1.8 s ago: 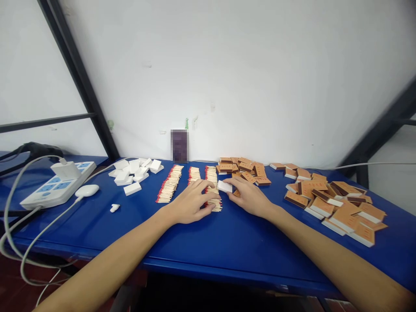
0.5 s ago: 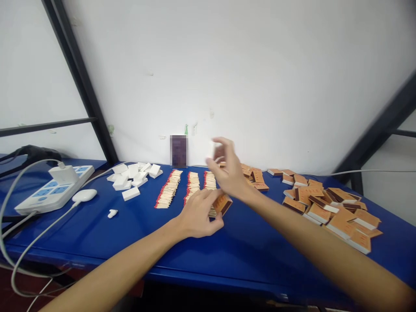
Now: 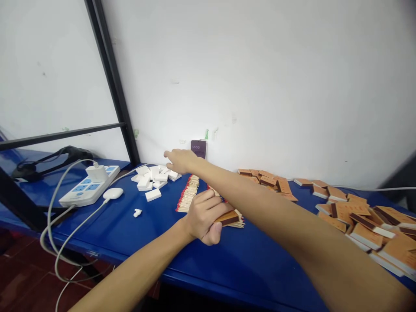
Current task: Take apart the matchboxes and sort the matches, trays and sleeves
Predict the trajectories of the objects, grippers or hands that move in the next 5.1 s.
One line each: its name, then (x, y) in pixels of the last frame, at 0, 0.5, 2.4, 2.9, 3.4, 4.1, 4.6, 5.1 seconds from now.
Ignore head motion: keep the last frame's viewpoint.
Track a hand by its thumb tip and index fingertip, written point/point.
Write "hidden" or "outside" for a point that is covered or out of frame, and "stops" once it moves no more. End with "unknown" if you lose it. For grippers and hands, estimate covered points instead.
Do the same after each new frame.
brown matchbox sleeve: (228, 217) (241, 213) hidden hidden hidden hidden hidden hidden
brown matchbox sleeve: (304, 182) (304, 182) (298, 181) (249, 191) (238, 206) (237, 212) (227, 207) (221, 213)
white matchbox tray: hidden hidden hidden (243, 196) (244, 206) (245, 211) (215, 206) (210, 212)
left hand: (223, 224)/(236, 211) (236, 222)/(238, 208) (202, 176)/(201, 192) (231, 205)/(234, 187) (239, 213)/(242, 198) (242, 221)/(248, 202) (211, 212)/(216, 199) (210, 219)/(213, 204)
right hand: (166, 165)/(165, 159) (241, 225)/(233, 215) (296, 179)/(298, 180) (246, 202)/(246, 181) (248, 216)/(237, 192) (246, 222)/(233, 202) (232, 217)/(221, 202) (228, 222)/(220, 220)

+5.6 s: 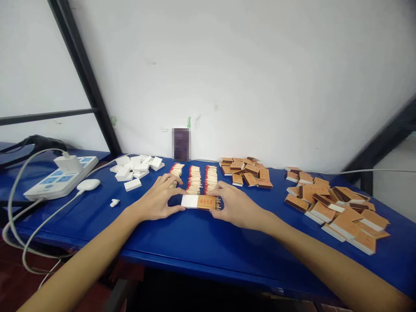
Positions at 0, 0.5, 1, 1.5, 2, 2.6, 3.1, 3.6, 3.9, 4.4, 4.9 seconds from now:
brown matchbox sleeve: (207, 202) (247, 159) (243, 159) stops
white matchbox tray: (190, 201) (190, 199) (192, 200) (191, 202) (136, 172) (131, 182) (131, 183) (130, 185) (130, 185) hidden hidden
brown matchbox sleeve: hidden hidden hidden (297, 202) (270, 194) (267, 195) (233, 198) (200, 190) (180, 191) (157, 186) (157, 177)
white matchbox tray: hidden hidden hidden hidden (264, 197) (259, 194) (224, 197) (193, 185) (189, 180) (170, 180) (168, 174)
left hand: (184, 208)/(187, 196) (182, 204)/(187, 193) (183, 206)/(188, 194) (184, 207)/(188, 194) (145, 171)/(140, 166) (131, 173)/(125, 168) (146, 174)/(149, 175) (184, 203)/(190, 186) (180, 203)/(183, 182) (156, 190)/(162, 179) (161, 181)/(165, 171)
right hand: (212, 211)/(209, 204) (248, 166)/(247, 155) (255, 162)/(256, 160) (294, 207)/(285, 194) (275, 205)/(268, 190) (265, 197)/(262, 190) (228, 208)/(226, 192) (197, 201)/(198, 189) (179, 195)/(180, 190) (165, 188)/(174, 184) (164, 180)/(170, 175)

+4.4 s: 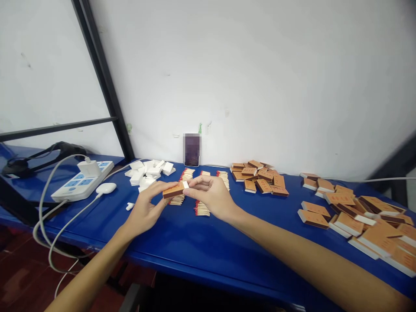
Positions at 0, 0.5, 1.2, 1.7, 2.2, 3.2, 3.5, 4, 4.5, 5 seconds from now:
brown matchbox sleeve: (173, 191) (173, 181) (169, 189) (173, 193) (175, 194) (178, 201) (179, 204) (194, 196) (252, 161) (254, 166)
white matchbox tray: (185, 185) (183, 179) (181, 190) hidden hidden (169, 201) (170, 203) (175, 202) (175, 202) (174, 194)
left hand: (171, 195)/(178, 184) (176, 186)/(180, 176) (178, 194)/(183, 188) (178, 196)/(184, 192) (176, 196)/(183, 189) (167, 205)/(174, 197) (167, 206)/(175, 198) (166, 205)/(173, 198) (167, 205)/(175, 196) (168, 200)/(174, 191)
right hand: (182, 193)/(189, 189) (180, 185)/(185, 180) (184, 187)/(179, 190) (187, 195)/(185, 196) (177, 199)/(180, 196) (181, 207)/(184, 203) (184, 209)/(184, 203) (197, 202)/(199, 199) (252, 165)/(257, 166) (285, 193)/(283, 192)

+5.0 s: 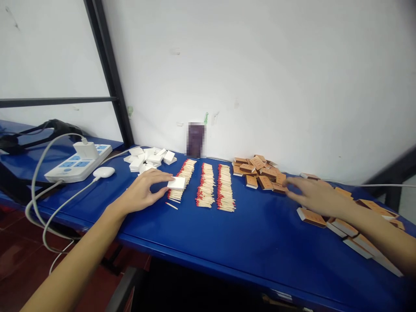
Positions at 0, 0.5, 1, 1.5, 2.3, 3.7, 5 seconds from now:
white matchbox tray: (176, 183) (156, 168) (153, 169) hidden hidden hidden hidden
brown matchbox sleeve: (313, 218) (313, 218) (313, 218) (312, 216) (287, 204) (178, 197) (266, 156)
white matchbox tray: hidden hidden hidden (284, 216) (232, 206) (167, 195) (173, 197)
left hand: (170, 188)/(176, 180) (156, 174)/(156, 165) (154, 172)/(154, 162) (162, 173)/(168, 174) (227, 219)/(232, 200) (164, 200)/(170, 188) (165, 201)/(174, 196)
right hand: (287, 190)/(284, 190) (313, 239)/(281, 225) (305, 221)/(284, 213) (300, 221)/(275, 208) (249, 200)/(242, 201) (186, 204)/(179, 198) (263, 158)/(265, 157)

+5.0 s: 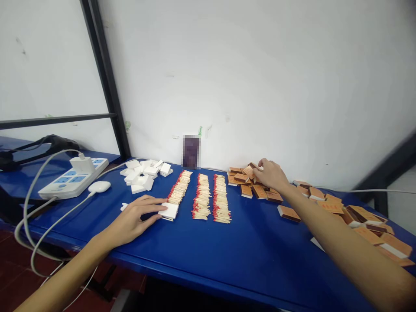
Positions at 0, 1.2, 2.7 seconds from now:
white matchbox tray: (169, 211) (151, 178) hidden
brown matchbox sleeve: (290, 213) (276, 208) (237, 234)
white matchbox tray: (280, 211) (264, 205) (241, 225)
left hand: (160, 215)/(170, 209) (151, 182)/(152, 178) (127, 209)/(131, 202)
right hand: (256, 168)/(258, 167) (274, 215)/(273, 207) (239, 238)/(241, 229)

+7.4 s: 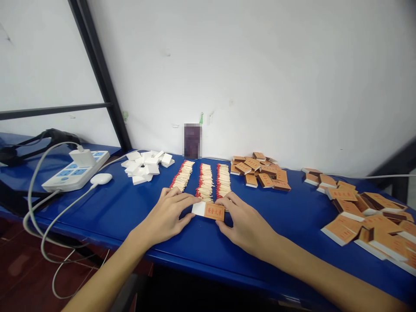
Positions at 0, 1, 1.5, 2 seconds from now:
brown matchbox sleeve: (214, 211) (269, 163) stops
white matchbox tray: (199, 208) (202, 207) (202, 204) (156, 172)
brown matchbox: (342, 230) (342, 230) (352, 224) (313, 211)
left hand: (193, 212)/(202, 203) (193, 211)/(202, 204) (192, 210)/(200, 203) (154, 181)/(151, 174)
right hand: (222, 218)/(215, 210) (271, 168)/(271, 162) (316, 240)/(299, 221) (297, 235)/(279, 222)

